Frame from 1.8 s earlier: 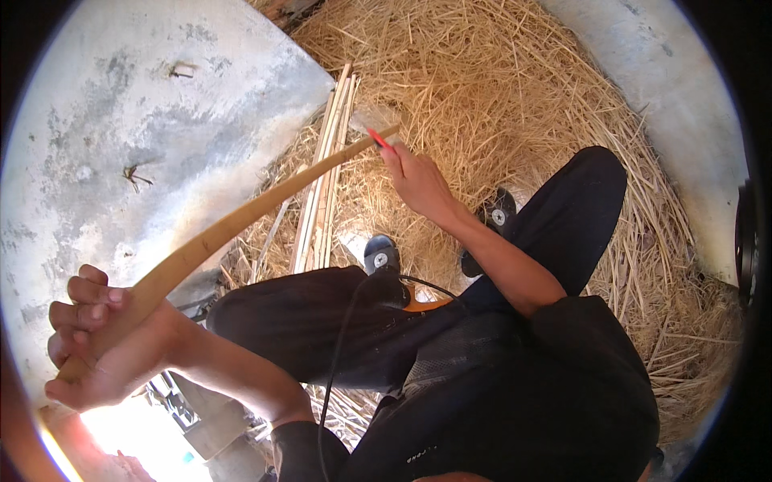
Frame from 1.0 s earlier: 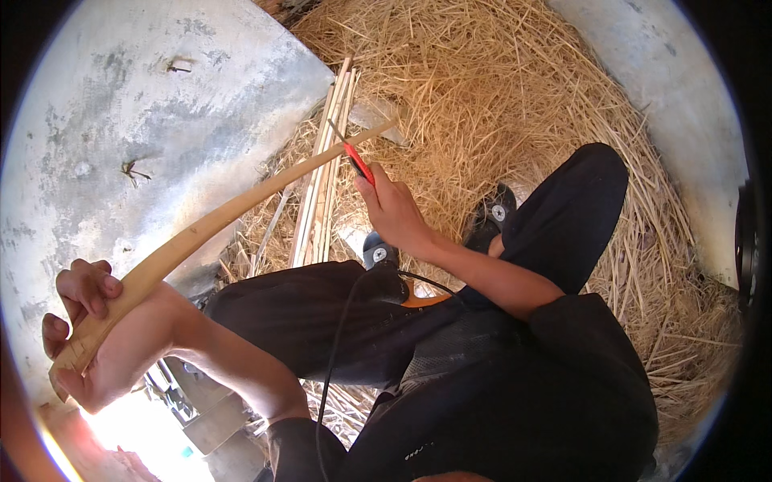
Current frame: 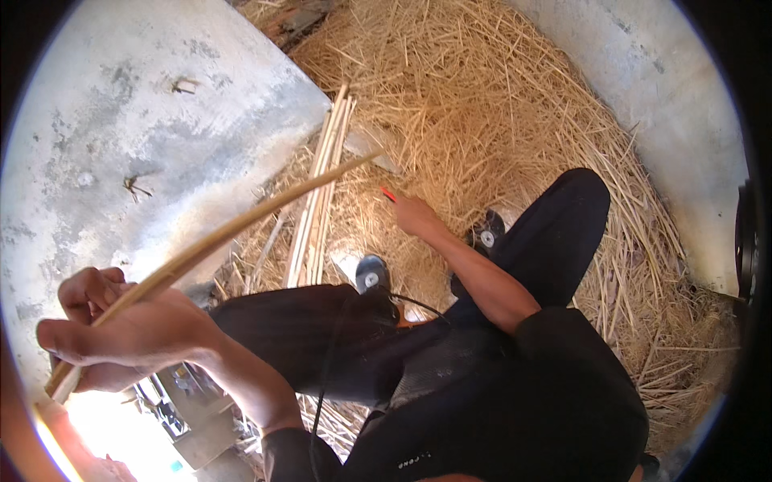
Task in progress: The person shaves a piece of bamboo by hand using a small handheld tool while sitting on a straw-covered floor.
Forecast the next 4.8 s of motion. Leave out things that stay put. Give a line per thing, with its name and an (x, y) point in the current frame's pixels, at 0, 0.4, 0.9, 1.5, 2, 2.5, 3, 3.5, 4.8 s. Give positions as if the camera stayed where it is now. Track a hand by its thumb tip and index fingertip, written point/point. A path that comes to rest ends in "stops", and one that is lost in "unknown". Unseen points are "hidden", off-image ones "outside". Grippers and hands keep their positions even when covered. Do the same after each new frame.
red-handled knife: (387, 194) (382, 189) (389, 185) (359, 146) (338, 166) (375, 228) (345, 233) (367, 224) (330, 200)
wide bamboo strip: (235, 227) (230, 237) (215, 253) (154, 250) (165, 247) (191, 303) (197, 361) (171, 417) (226, 302)
left hand: (49, 324)/(84, 320) (65, 320)/(85, 322) (77, 347)/(80, 311) (81, 393)/(42, 265) (59, 366)/(90, 309) (90, 417)/(135, 398) (98, 440)/(168, 413) (103, 443)/(181, 420) (131, 431)/(178, 413)
right hand: (386, 200)/(389, 194) (384, 197)/(389, 194) (387, 198)/(394, 195) (370, 174)/(369, 175) (352, 198)/(360, 201) (363, 252)/(358, 243) (368, 246)/(368, 247) (379, 250)/(378, 237) (339, 229)/(348, 237)

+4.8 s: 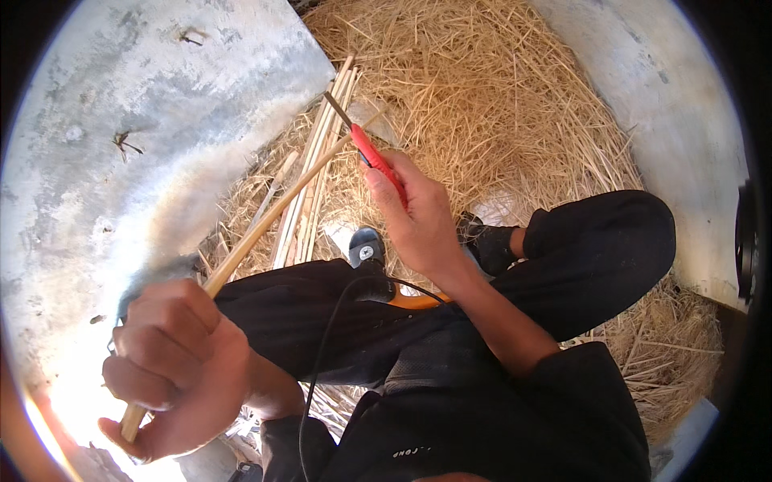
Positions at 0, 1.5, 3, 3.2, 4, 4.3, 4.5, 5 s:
red-handled knife: (365, 146) (319, 207) (331, 174) (361, 176) (384, 159) (354, 169) (370, 143) (331, 184)
wide bamboo strip: (250, 240) (229, 243) (260, 223) (264, 229) (265, 233) (255, 247) (250, 239) (254, 233)
left hand: (110, 424)/(173, 394) (91, 388)/(152, 372) (90, 393)/(148, 369) (93, 402)/(153, 375) (103, 414)/(169, 388) (100, 413)/(165, 384) (99, 404)/(160, 378) (102, 406)/(155, 377)
right hand: (375, 177)/(378, 189) (333, 214)/(344, 218) (354, 194)/(348, 191) (359, 189)/(367, 205) (384, 166)/(389, 186) (369, 182)/(374, 201) (383, 167)/(379, 187) (356, 189)/(361, 208)

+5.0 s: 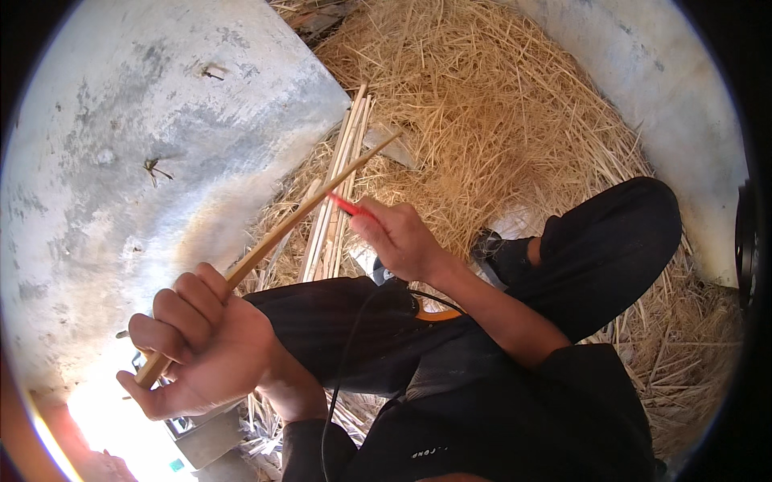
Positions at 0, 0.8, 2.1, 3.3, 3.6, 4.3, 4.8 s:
red-handled knife: (344, 205) (357, 187) (365, 183) (372, 183) (374, 187) (368, 172) (375, 192)
wide bamboo strip: (273, 239) (285, 247) (282, 243) (275, 262) (277, 258) (288, 259) (304, 247)
left hand: (127, 374)/(180, 356) (128, 385)/(198, 364) (125, 401)/(179, 341) (134, 399)/(211, 371) (134, 402)/(213, 369) (142, 404)/(215, 372) (136, 394)/(209, 368)
right hand: (365, 207)/(374, 226) (379, 197)/(387, 204) (374, 200)/(376, 211) (380, 197)/(384, 209) (381, 196)/(376, 198) (386, 193)/(392, 215) (387, 196)/(393, 219)

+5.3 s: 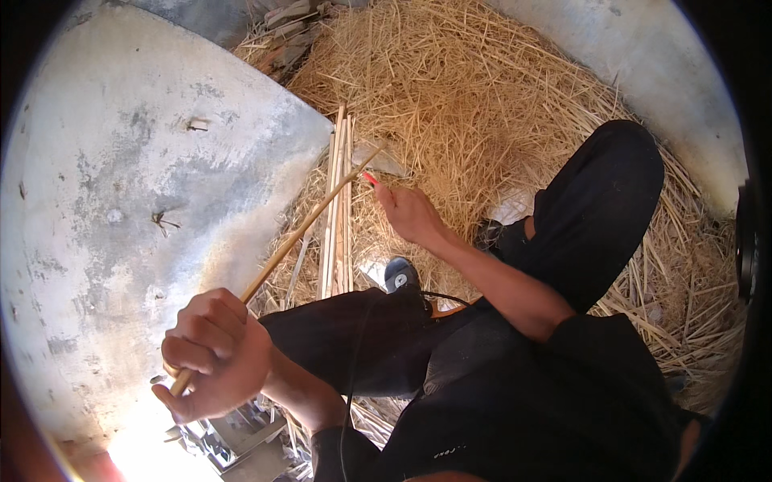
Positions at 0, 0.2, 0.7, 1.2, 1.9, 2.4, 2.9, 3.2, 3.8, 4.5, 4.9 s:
red-handled knife: (369, 178) (342, 202) (383, 186) (407, 186) (354, 173) (377, 182) (392, 178) (416, 172) (408, 167) (405, 171) (353, 175)
wide bamboo strip: (279, 257) (286, 255) (281, 259) (260, 256) (236, 252) (236, 238) (240, 239) (218, 274) (342, 205) (342, 205) hidden
narrow bamboo strip: hidden hidden hidden hidden hidden hidden hidden hidden hidden (333, 200) (285, 192)
left hand: (157, 391)/(213, 368) (155, 390)/(215, 366) (151, 383)/(208, 359) (141, 374)/(195, 351) (135, 377)/(187, 346) (130, 363)/(179, 344) (103, 346)/(140, 339) (80, 404)/(85, 400) (322, 271)/(304, 263) (332, 277)/(329, 277) (248, 265)/(249, 258)
right hand: (378, 191)/(389, 208) (361, 203)/(370, 211) (383, 194)/(397, 204) (399, 194)/(401, 190) (368, 179)/(381, 196) (373, 186)/(383, 189) (397, 181)/(408, 193) (419, 177)/(428, 189) (414, 172)/(424, 187) (412, 178)/(421, 185) (347, 195)/(353, 181)

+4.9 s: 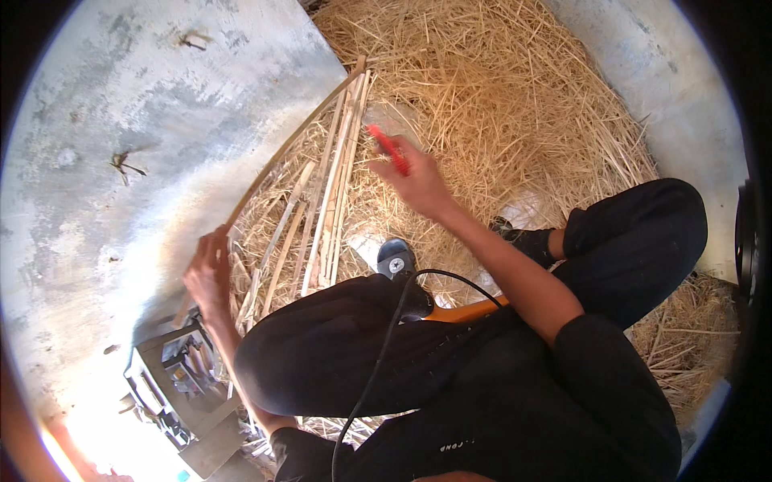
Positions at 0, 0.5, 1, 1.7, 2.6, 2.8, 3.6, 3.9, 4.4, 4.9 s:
red-handled knife: (384, 142) (351, 128) (406, 124) (432, 162) (368, 244) (410, 184) (386, 199) (380, 198) (383, 186) (347, 233)
narrow bamboo strip: (285, 148) (230, 212) (251, 179) (342, 249) (296, 333) (279, 310) (287, 320) (293, 302) (287, 315) (287, 299)
left hand: (226, 237)/(228, 228) (361, 427)/(356, 416) unknown
right hand: (374, 166)/(380, 150) (338, 151)/(346, 133) (385, 158)/(394, 131) (459, 184)/(452, 216) (406, 239)/(403, 239) (413, 203)/(421, 213) (400, 223)/(400, 211) (388, 215)/(405, 225) (399, 206)/(409, 214) (375, 255)/(388, 266)

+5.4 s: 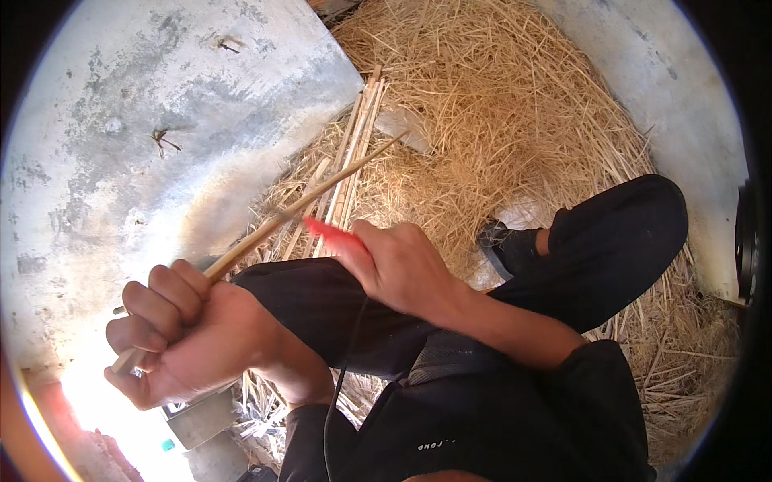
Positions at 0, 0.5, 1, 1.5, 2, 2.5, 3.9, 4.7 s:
red-handled knife: (324, 231) (364, 195) (335, 221) (362, 217) (398, 181) (358, 184) (341, 210) (334, 207)
narrow bamboo strip: (263, 231) (260, 251) (264, 263) (266, 250) (263, 260) (260, 254) (253, 247) (251, 273)
left hand: (113, 356)/(166, 344) (126, 382)/(180, 357) (134, 390)/(192, 372) (134, 387)/(181, 360) (133, 356)/(174, 353) (129, 378)/(174, 353) (127, 377)/(175, 345) (133, 385)/(187, 348)
right hand: (348, 235)/(367, 242) (360, 224)/(377, 224) (350, 242)/(374, 253) (366, 231)/(386, 242) (391, 193)/(402, 191) (370, 199)/(386, 217) (350, 230)/(378, 236) (345, 229)/(385, 247)

